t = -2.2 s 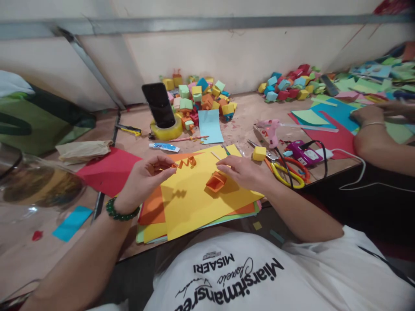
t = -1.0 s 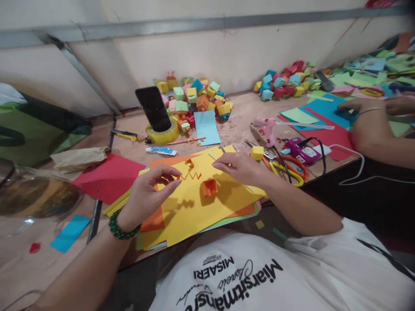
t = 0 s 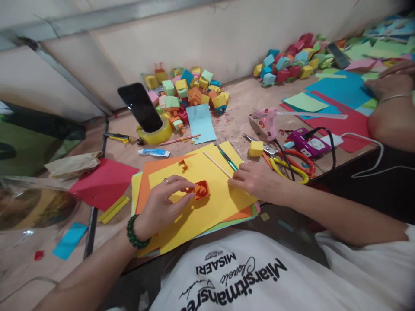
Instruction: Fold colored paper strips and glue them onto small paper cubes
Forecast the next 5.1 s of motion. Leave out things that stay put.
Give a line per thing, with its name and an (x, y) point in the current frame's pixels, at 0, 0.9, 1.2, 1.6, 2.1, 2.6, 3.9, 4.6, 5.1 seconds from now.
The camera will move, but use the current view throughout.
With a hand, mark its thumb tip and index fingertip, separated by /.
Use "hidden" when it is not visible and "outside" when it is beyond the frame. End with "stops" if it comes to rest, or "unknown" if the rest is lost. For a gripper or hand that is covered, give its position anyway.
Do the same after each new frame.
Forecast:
orange zigzag paper strip: (200, 189) (200, 189) (201, 190) (201, 192) (199, 190) (197, 190) (209, 188) (188, 187) (188, 186)
orange paper cube: (202, 190) (200, 190) (201, 190) (200, 191) (199, 190) (199, 190) (198, 182) (169, 188) (163, 192)
wooden skewer: (219, 167) (243, 174) (225, 171) (217, 184) (217, 183) (285, 189) (211, 180) stops
pink hot glue gun: (267, 122) (267, 122) (267, 122) (267, 122) (267, 122) (267, 122) (267, 122) (267, 122) (285, 123)
left hand: (193, 191)/(196, 189) (197, 194)/(204, 191) (197, 193)/(206, 189) (200, 197)/(203, 186) (199, 195)/(205, 186) (198, 195)/(203, 184) (207, 195)/(206, 185) (186, 187)/(182, 171) (184, 189)/(179, 188)
right hand: (236, 183)/(233, 183) (238, 179)/(236, 181) (219, 177)/(220, 182) (212, 191)/(209, 195) (214, 187)/(215, 194) (252, 187)/(249, 189) (215, 186)/(215, 189) (262, 143)/(265, 139) unknown

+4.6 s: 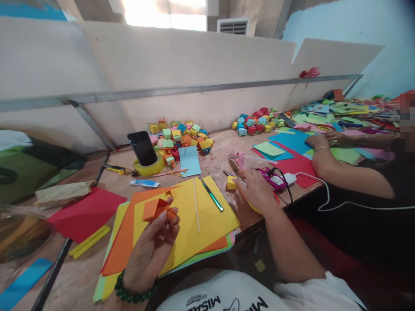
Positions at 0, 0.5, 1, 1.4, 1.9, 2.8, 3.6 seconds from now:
orange zigzag paper strip: (172, 212) (171, 211) (165, 203) (168, 205) (164, 210) (162, 213) (161, 212)
orange paper cube: (156, 210) (153, 212) (145, 207) (147, 208) (146, 210) (145, 212) (143, 212)
pink hot glue gun: (239, 162) (245, 164) (256, 169) (214, 217) (205, 220) (200, 224) (197, 229)
left hand: (170, 211)/(169, 198) (168, 214)/(164, 212) (161, 208)/(157, 206) (165, 209)/(161, 206) (164, 210)/(160, 206) (165, 213)/(160, 210) (163, 213)/(158, 207)

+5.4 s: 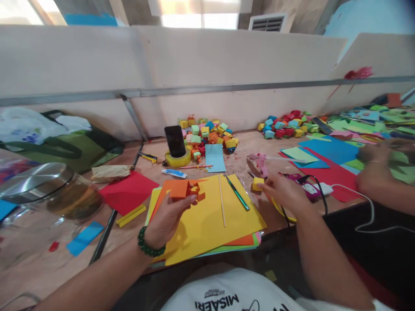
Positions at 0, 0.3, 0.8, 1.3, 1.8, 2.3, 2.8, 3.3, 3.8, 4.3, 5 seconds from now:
orange zigzag paper strip: (200, 197) hidden hidden hidden (207, 212) (183, 198) (185, 191) (186, 188) (193, 203) (198, 212) (199, 209)
orange paper cube: (180, 189) (201, 198) (197, 200) (197, 202) (191, 207) (164, 195) (169, 188) (166, 187) (177, 204) (190, 210) (186, 196)
wooden skewer: (222, 201) (222, 201) (222, 201) (222, 201) (222, 201) (222, 201) (222, 201) (222, 201) (222, 201) (217, 191) (209, 189)
yellow paper cube: (257, 184) (257, 184) (257, 184) (257, 184) (257, 184) (257, 184) (258, 181) (213, 194) (203, 212) (202, 209) (201, 218)
left hand: (199, 195)/(193, 191) (219, 208)/(210, 199) (213, 213)/(208, 192) (205, 216)/(207, 194) (206, 216)/(204, 194) (181, 200)/(179, 186) (182, 193)/(180, 180) (179, 188)/(180, 173) (181, 204)/(190, 186) (193, 210)/(201, 190) (196, 197)/(197, 183)
right hand: (248, 189)/(256, 197) (221, 200)/(215, 191) (206, 201)/(205, 206) (204, 213)/(201, 210) (201, 214)/(201, 212) (212, 211)/(210, 210) (256, 184)/(257, 179) (211, 205)/(212, 192) (208, 219)/(202, 205) (232, 205)/(223, 206) (205, 215)/(205, 206)

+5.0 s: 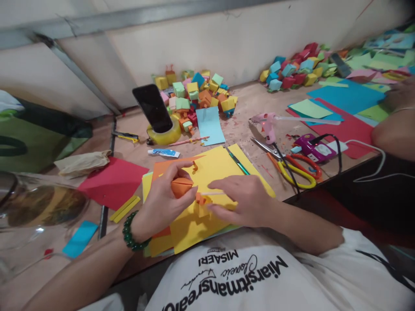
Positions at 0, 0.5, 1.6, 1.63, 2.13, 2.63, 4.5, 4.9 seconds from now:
orange zigzag paper strip: (200, 199) (196, 201) (198, 196) (198, 195) (191, 198) hidden (193, 183) hidden
orange paper cube: (182, 187) (173, 188) (171, 189) (172, 190) (177, 200) (190, 200) (179, 186) (174, 181)
wooden skewer: (216, 194) (202, 189) (204, 190) (205, 188) (210, 185) (285, 218) hidden hidden
yellow paper cube: (205, 206) (211, 200) (199, 202) (199, 202) (199, 196) (202, 198) (196, 180) (199, 178)
left hand: (194, 186)/(192, 167) (191, 185)/(187, 171) (191, 188)/(185, 174) (193, 191)/(186, 176) (185, 201)/(190, 192) (191, 202)/(197, 194) (193, 189)/(193, 169) (192, 185)/(191, 166)
right hand: (209, 208)/(207, 194) (202, 212)/(204, 195) (195, 198)/(196, 188) (196, 197)/(196, 189) (201, 192)/(200, 186) (259, 199)/(247, 213) unknown

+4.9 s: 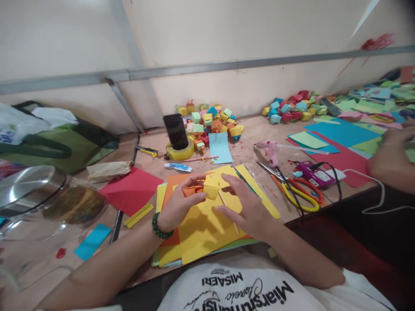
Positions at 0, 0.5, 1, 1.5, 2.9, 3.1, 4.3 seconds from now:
orange paper cube: (191, 190) (193, 196) (194, 197) (192, 200) (192, 203) (192, 203) (195, 200)
yellow paper cube: (211, 191) (206, 197) (208, 192) (203, 197) (202, 205) (202, 204) (204, 200)
left hand: (208, 193)/(205, 179) (187, 179)/(200, 180) (188, 183)/(201, 182) (186, 183)/(198, 183) (184, 189)/(196, 186) (184, 190)/(196, 187) (191, 184)/(200, 184)
right hand: (221, 202)/(217, 179) (209, 205)/(208, 189) (209, 199)/(208, 185) (204, 206)/(201, 194) (199, 218)/(201, 202) (199, 217)/(201, 201) (205, 209)/(204, 196)

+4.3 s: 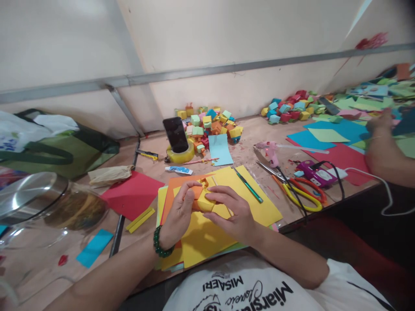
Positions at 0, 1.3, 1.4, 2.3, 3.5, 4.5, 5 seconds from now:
orange paper cube: (196, 203) (197, 197) (197, 197) (196, 201) (190, 190) (203, 186) (192, 187)
yellow paper cube: (206, 202) (206, 200) (206, 199) (202, 198) (198, 187) (209, 196) (200, 186)
left hand: (192, 187)/(201, 186) (201, 188)/(206, 184) (204, 188)/(206, 184) (197, 183)/(205, 187) (192, 178)/(196, 180) (208, 203)/(208, 188) (203, 192)/(200, 180)
right hand: (206, 211)/(205, 199) (209, 205)/(201, 185) (208, 206)/(201, 183) (206, 209)/(201, 192) (221, 200)/(217, 186) unknown

